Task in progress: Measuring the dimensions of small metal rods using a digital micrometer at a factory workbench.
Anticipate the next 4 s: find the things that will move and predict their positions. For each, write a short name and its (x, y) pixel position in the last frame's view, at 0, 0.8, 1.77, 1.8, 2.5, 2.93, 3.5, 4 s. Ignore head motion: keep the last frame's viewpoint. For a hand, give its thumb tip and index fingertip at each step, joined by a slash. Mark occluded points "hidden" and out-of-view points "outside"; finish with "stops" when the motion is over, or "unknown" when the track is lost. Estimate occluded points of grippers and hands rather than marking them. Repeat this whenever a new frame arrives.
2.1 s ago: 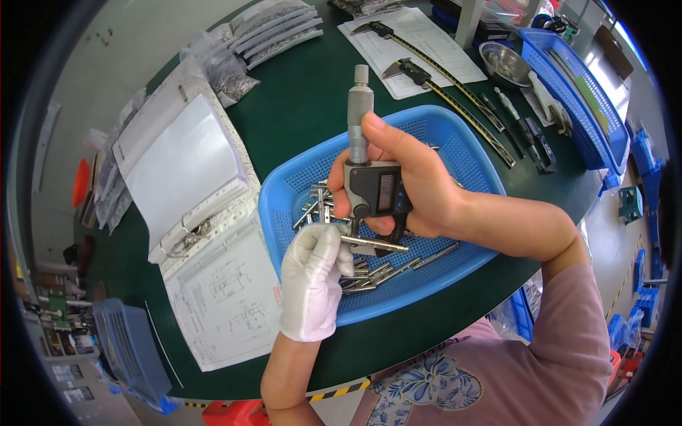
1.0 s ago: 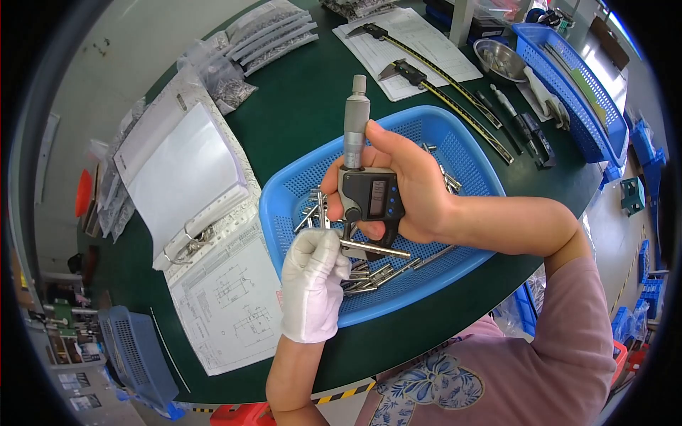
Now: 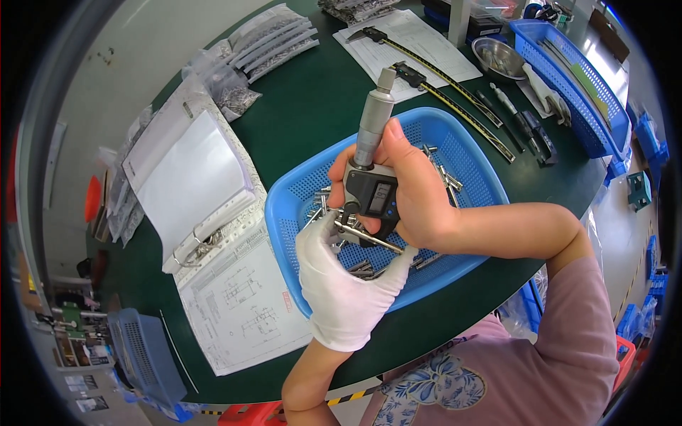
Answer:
digital micrometer: (369, 183) (374, 177) (391, 115) (393, 115) (379, 154) (374, 175) (375, 177) (368, 186)
small metal rod: hidden hidden hidden hidden (305, 233) (317, 240) (324, 247) (330, 255)
left hand: (407, 250)/(341, 216) (410, 246)/(348, 210) (342, 235)/(320, 220) (347, 235)/(325, 220) (295, 225)/(301, 226) (308, 235)/(318, 232) (319, 252)/(325, 244) (335, 264)/(332, 258)
right hand: (391, 116)/(340, 179) (390, 111)/(346, 172) (423, 66)/(364, 97) (424, 66)/(365, 97) (392, 84)/(346, 144) (376, 110)/(339, 180) (378, 108)/(340, 180) (364, 123)/(338, 194)

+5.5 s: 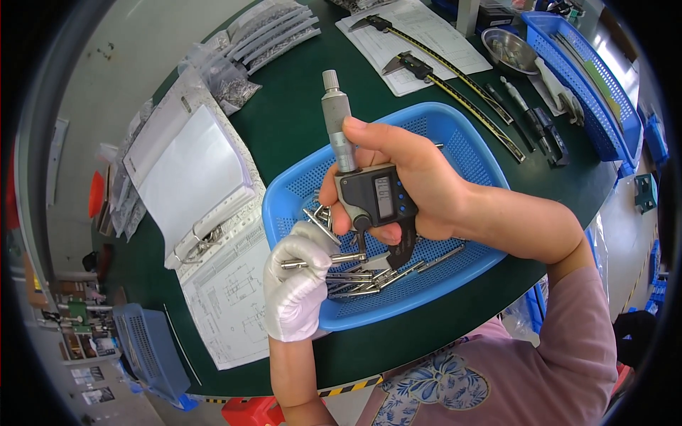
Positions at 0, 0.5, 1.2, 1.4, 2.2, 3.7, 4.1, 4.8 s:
digital micrometer: (363, 189) (373, 185) (402, 141) (403, 142) (367, 186) (398, 161) (395, 169) (373, 183)
small metal rod: (324, 260) (326, 244) (326, 204) (327, 204) (318, 236) (323, 225) (326, 221) (325, 237)
left hand: (322, 273)/(320, 266) (314, 235)/(335, 233) (338, 204)/(351, 214) (336, 204)/(353, 212) (314, 229)/(335, 224) (322, 220)/(352, 209) (326, 216)/(355, 216) (301, 227)/(330, 228)
right hand: (354, 119)/(331, 204) (368, 110)/(342, 192) (390, 100)/(383, 137) (390, 103)/(383, 139) (367, 126)/(340, 185) (388, 116)/(371, 153) (386, 117)/(366, 155) (379, 110)/(341, 182)

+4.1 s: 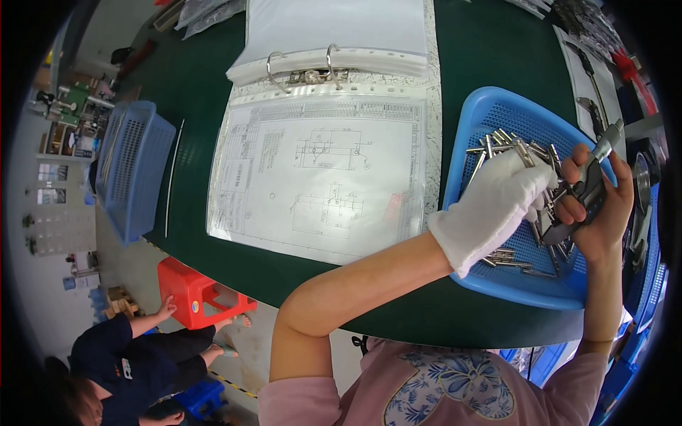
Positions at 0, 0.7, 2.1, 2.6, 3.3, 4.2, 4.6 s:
small metal rod: (533, 171) (519, 184) (528, 201) (527, 202) (532, 214) (532, 221) (536, 204)
left hand: (551, 171)/(555, 191) (512, 155)/(522, 178) (512, 158)/(522, 178) (514, 163)/(522, 177) (522, 181)/(523, 186) (520, 188)/(521, 190) (542, 243)/(533, 166)
right hand: (611, 151)/(583, 156) (608, 141)/(566, 156) (610, 143)/(567, 157) (612, 137)/(565, 160) (616, 143)/(567, 162) (615, 145)/(566, 160) (620, 147)/(570, 154)

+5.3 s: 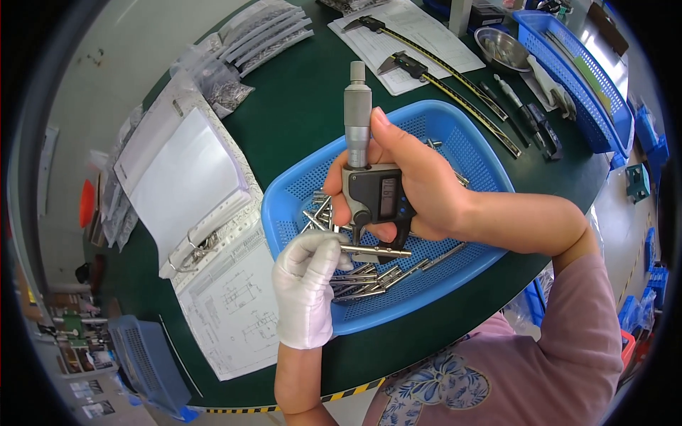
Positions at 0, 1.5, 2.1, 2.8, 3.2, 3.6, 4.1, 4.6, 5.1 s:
small metal rod: (374, 251) (381, 247) (367, 243) (362, 257) (337, 241) (324, 243) (325, 246) (329, 247) (323, 250)
left hand: (336, 246)/(340, 239) (360, 251)/(344, 236) (399, 252)/(334, 212) (397, 250)/(342, 208) (324, 231)/(339, 229) (294, 235)/(316, 236) (292, 236)/(315, 238) (295, 238)/(316, 241) (333, 247)/(340, 241)
right hand: (376, 110)/(335, 192) (373, 117)/(336, 194) (384, 115)/(336, 177) (386, 118)/(338, 170) (379, 121)/(334, 179) (380, 118)/(334, 180) (376, 116)/(334, 188) (366, 115)/(337, 190) (369, 115)/(333, 194)

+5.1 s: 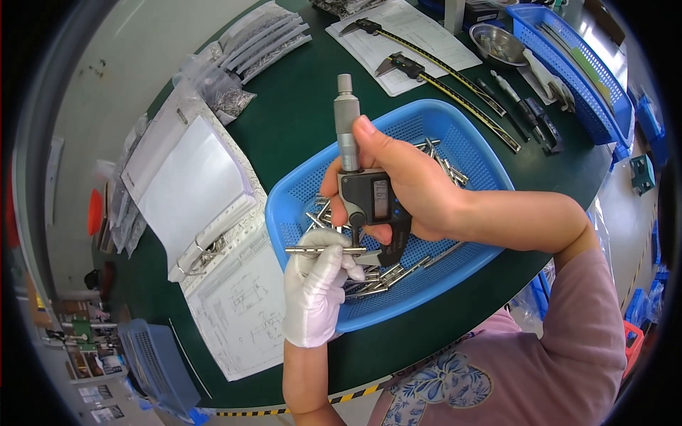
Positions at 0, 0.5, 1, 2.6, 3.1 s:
digital micrometer: (362, 191) (365, 188) (358, 184) (378, 165) (378, 174)
left hand: (334, 247)/(341, 242) (328, 246)/(336, 240) (317, 243)/(331, 239) (315, 232)/(323, 224) unknown
right hand: (362, 118)/(332, 196) (361, 117)/(335, 194) (354, 113)/(329, 190) (381, 94)/(342, 163) (381, 96)/(342, 176)

